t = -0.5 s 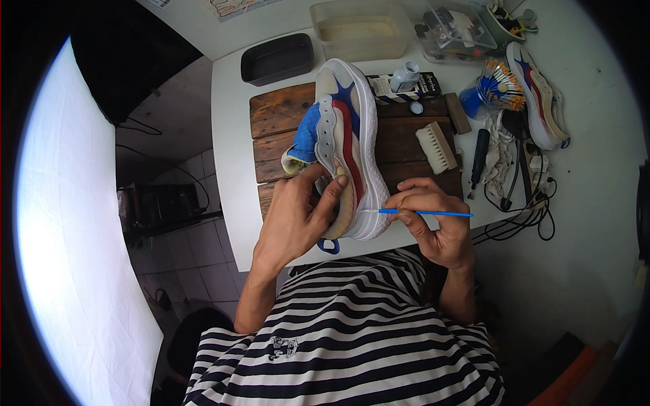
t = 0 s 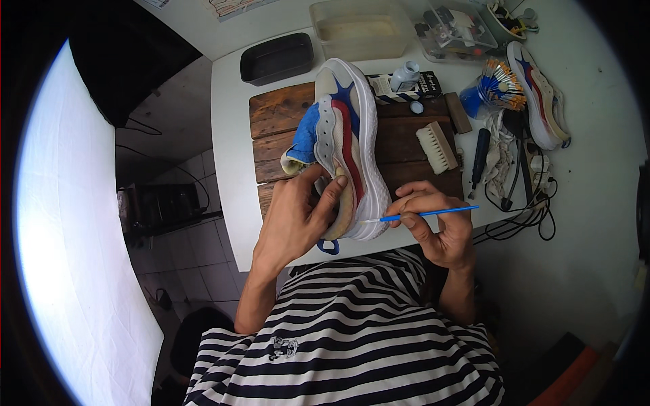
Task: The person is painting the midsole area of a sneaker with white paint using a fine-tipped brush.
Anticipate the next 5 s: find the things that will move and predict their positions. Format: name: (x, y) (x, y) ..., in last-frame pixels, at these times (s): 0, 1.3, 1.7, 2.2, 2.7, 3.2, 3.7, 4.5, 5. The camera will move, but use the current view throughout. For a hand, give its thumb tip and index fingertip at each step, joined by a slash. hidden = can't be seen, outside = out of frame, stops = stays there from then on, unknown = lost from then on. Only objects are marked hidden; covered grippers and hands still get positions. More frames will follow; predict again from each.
white, blue and red sneaker: (343, 147) (344, 148) (343, 147) (344, 147) (344, 148) (344, 148) (344, 148) (341, 149) (343, 180)
blue fine-tipped paintbrush: (422, 214) (424, 202) (423, 210) (409, 228) (405, 233) (410, 227) (413, 220) (451, 191) (457, 163)
left hand: (342, 178)/(333, 188) (343, 178)/(333, 191) (343, 178)/(332, 190) (343, 178)/(333, 189) (342, 178)/(332, 189) (343, 178)/(332, 189) (344, 179)/(332, 192) (339, 181)/(328, 191) (324, 242)/(321, 227)
right hand: (401, 218)/(401, 212) (401, 210)/(405, 203) (397, 217)/(401, 209) (390, 232)/(391, 224) (379, 244)/(384, 231) (385, 236)/(388, 223) (387, 227)/(390, 216) (438, 195)/(437, 180) (471, 169)/(458, 155)

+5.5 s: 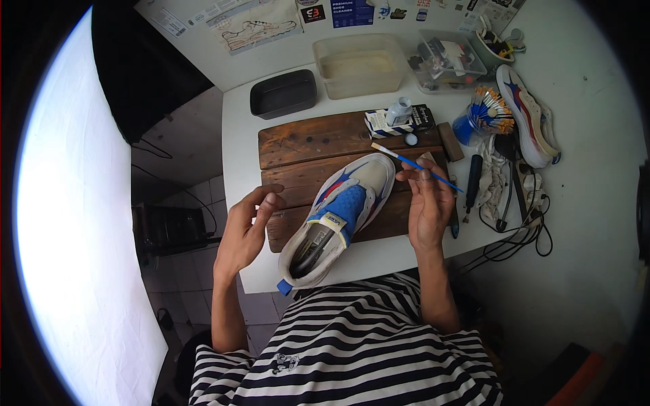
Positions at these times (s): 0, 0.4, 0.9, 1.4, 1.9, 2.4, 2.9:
white, blue and red sneaker: (338, 216) (340, 219) (336, 219) (312, 214) (315, 226) stops
blue fine-tipped paintbrush: (416, 166) (405, 159) (404, 140) (441, 99) (436, 75) (422, 87) (434, 84)
left hand: (275, 194)/(283, 193) (314, 184)/(319, 198) (311, 173)/(326, 174) (299, 146)/(325, 176) (309, 161)/(332, 183) unknown
right hand: (427, 175)/(419, 161) (415, 169)/(406, 155) (419, 156)/(407, 136) (467, 123)/(453, 100) (427, 78)/(437, 81) (417, 89)/(423, 90) (432, 80)/(436, 82)

